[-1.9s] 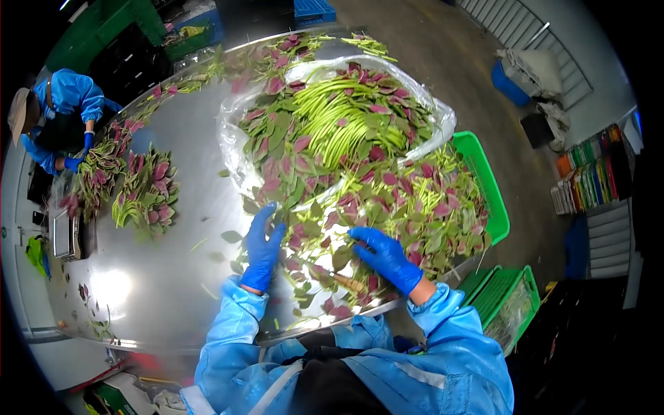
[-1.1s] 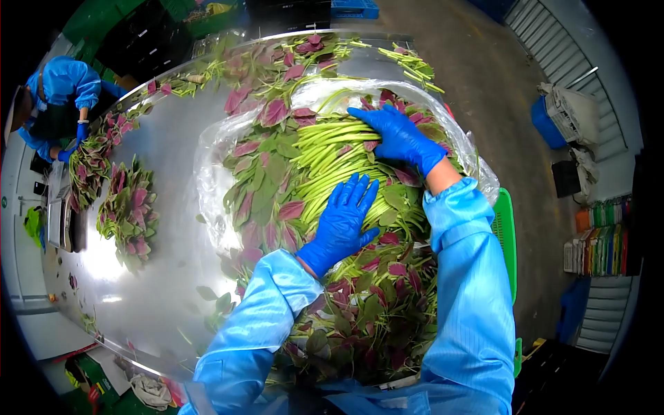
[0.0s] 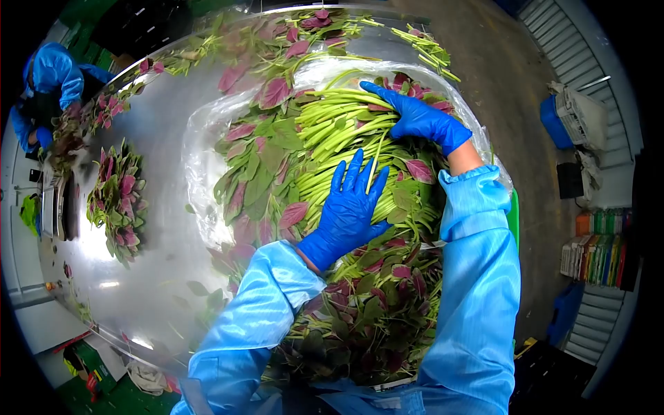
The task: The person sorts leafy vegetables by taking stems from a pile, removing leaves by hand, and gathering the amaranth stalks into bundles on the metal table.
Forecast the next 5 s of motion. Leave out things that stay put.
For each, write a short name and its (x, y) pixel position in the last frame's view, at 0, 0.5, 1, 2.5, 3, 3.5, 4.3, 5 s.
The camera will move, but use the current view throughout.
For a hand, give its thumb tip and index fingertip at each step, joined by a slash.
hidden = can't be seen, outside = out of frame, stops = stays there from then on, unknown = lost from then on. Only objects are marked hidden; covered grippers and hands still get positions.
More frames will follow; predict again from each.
bunch of amaranth stalks: (371, 112) (372, 98) (370, 106) (144, 323) (153, 357) (187, 359) (178, 369) (169, 383)
curved knife with wooden handle: hidden hidden hidden hidden (291, 367) (222, 400) (284, 372) (235, 383)
left hand: (392, 220)/(385, 167) (387, 207)/(386, 157) (391, 152)/(380, 111) (123, 342)/(119, 318) (141, 373)/(144, 351) (184, 388)/(194, 367) (181, 394)/(182, 377) (108, 386)/(129, 357)
right hand: (392, 131)/(366, 87) (386, 113)/(378, 90) (385, 125)/(380, 89) (157, 376)/(125, 361) (299, 369)/(303, 361) (245, 413)/(239, 406) (277, 381)/(282, 373) (178, 413)/(166, 382)

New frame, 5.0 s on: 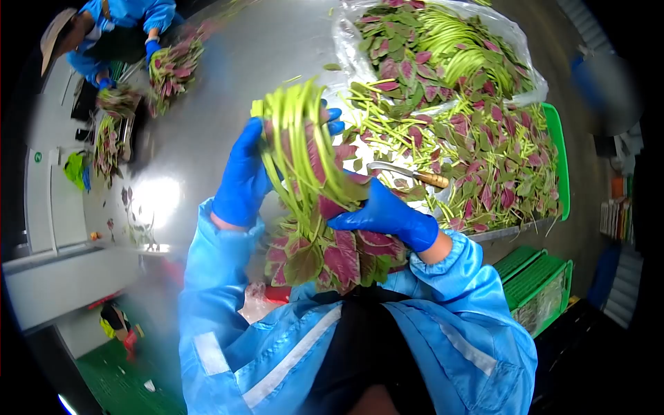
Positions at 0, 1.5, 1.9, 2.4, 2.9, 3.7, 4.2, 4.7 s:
bunch of amaranth stalks: (313, 197) (341, 201) (313, 195) (328, 248) (333, 255) (332, 250) (328, 254) (320, 256)
left hand: (259, 132)/(307, 108) (331, 192)/(338, 183) (315, 198)/(316, 177) (307, 290)/(319, 244) (316, 296)/(325, 255) (319, 292)/(325, 252) (312, 290)/(315, 253) (306, 291)/(311, 255)
right hand: (331, 226)/(322, 178) (340, 184)/(337, 184) (314, 186)/(319, 176) (371, 244)/(354, 237) (419, 160)/(400, 156) (371, 187)/(352, 187) (353, 208)/(343, 169) (357, 247)/(352, 221)

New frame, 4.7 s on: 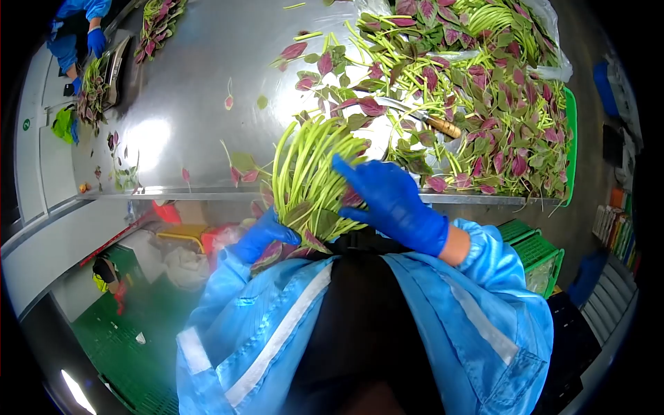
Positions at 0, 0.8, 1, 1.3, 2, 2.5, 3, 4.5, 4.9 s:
bunch of amaranth stalks: (311, 197) (310, 202) (315, 203) (321, 204) (328, 222) (311, 222) (303, 83) (298, 126) (295, 80)
left hand: (293, 237)/(301, 195) (301, 250)/(306, 198) (299, 250)/(303, 201) (308, 256)/(314, 202) (310, 263)/(335, 225) (267, 197)/(280, 137) (286, 197)/(308, 178) (290, 184)/(300, 168) (245, 138)/(241, 127)
right hand: (355, 189)/(352, 157) (327, 194)/(344, 183) (391, 110)/(377, 107) (399, 93)/(388, 80) (335, 206)/(309, 160) (385, 240)/(361, 217) (338, 166)/(333, 137) (336, 186)/(329, 170) (355, 116)/(347, 109)

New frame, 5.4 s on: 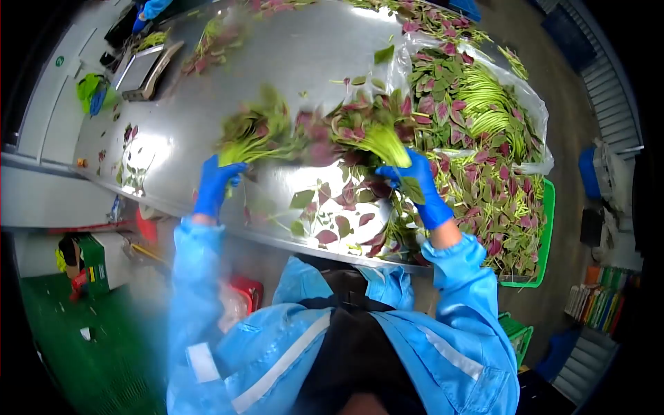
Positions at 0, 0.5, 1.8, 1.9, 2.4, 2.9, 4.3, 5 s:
bunch of amaranth stalks: (348, 135) (367, 117) (320, 170) (321, 171) (321, 166) (317, 163) (315, 161) (203, 34)
left hand: (241, 163)/(238, 155) (216, 152)/(222, 142) (324, 200)/(336, 193) (325, 202)/(337, 194) (326, 203)/(339, 193) (328, 208)/(341, 191) (332, 206)/(334, 191) (206, 57)/(222, 44)
right hand: (384, 169)/(387, 156) (385, 137)/(385, 134) (347, 195)/(348, 181) (364, 186)/(352, 177) (358, 207)/(359, 183) (417, 199)/(414, 190) (338, 202)/(337, 192) (298, 179)/(299, 175)

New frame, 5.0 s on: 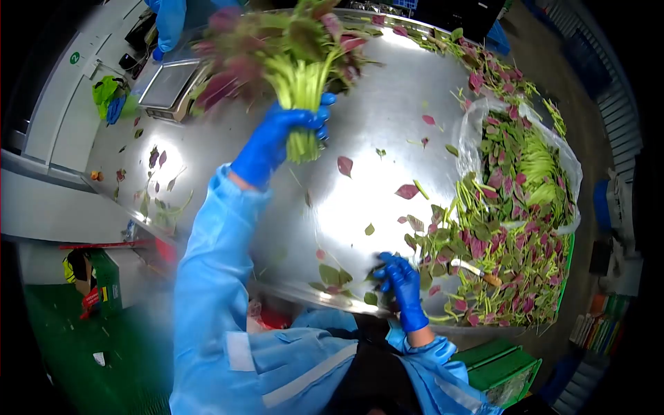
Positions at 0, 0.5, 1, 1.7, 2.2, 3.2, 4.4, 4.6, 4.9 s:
bunch of amaranth stalks: (290, 73) (322, 89) (306, 94) stops
left hand: (316, 121)/(330, 102) (277, 114)/(285, 103) (256, 147)/(238, 134) (439, 245)/(442, 217) (303, 148)/(300, 146) (303, 121)/(300, 128) (461, 249)/(469, 228) (403, 262)/(402, 223) (394, 303)/(401, 260)
right hand: (391, 264)/(387, 255) (384, 254)/(378, 256) (384, 258)/(379, 256) (390, 273)/(388, 263) (457, 301)/(453, 295) (444, 303)/(441, 301) (488, 282)/(491, 269) (497, 299)/(502, 289) (476, 297)/(481, 287)

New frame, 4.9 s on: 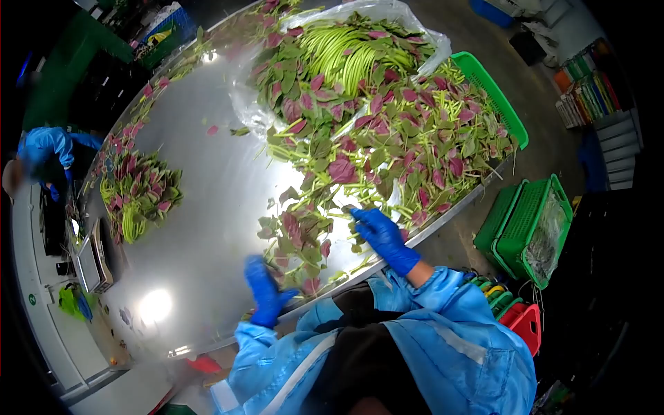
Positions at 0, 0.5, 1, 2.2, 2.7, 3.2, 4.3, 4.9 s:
bunch of amaranth stalks: hidden (359, 70) (359, 70) (370, 69) (367, 64) (359, 44) (360, 34) (376, 25)
left hand: (299, 287)/(265, 256) (358, 234)/(344, 206) (382, 90)/(364, 61) (364, 74)/(341, 37) (369, 66)/(347, 41) (364, 45)/(360, 42) (358, 39)/(348, 30) (378, 58)/(359, 45)
right hand: (360, 225)/(357, 212) (410, 102)/(403, 91) (359, 37)/(345, 16) (386, 60)/(346, 29) (379, 46)/(362, 36) (376, 31)/(359, 21) (369, 28)/(360, 17) (388, 22)/(382, 4)

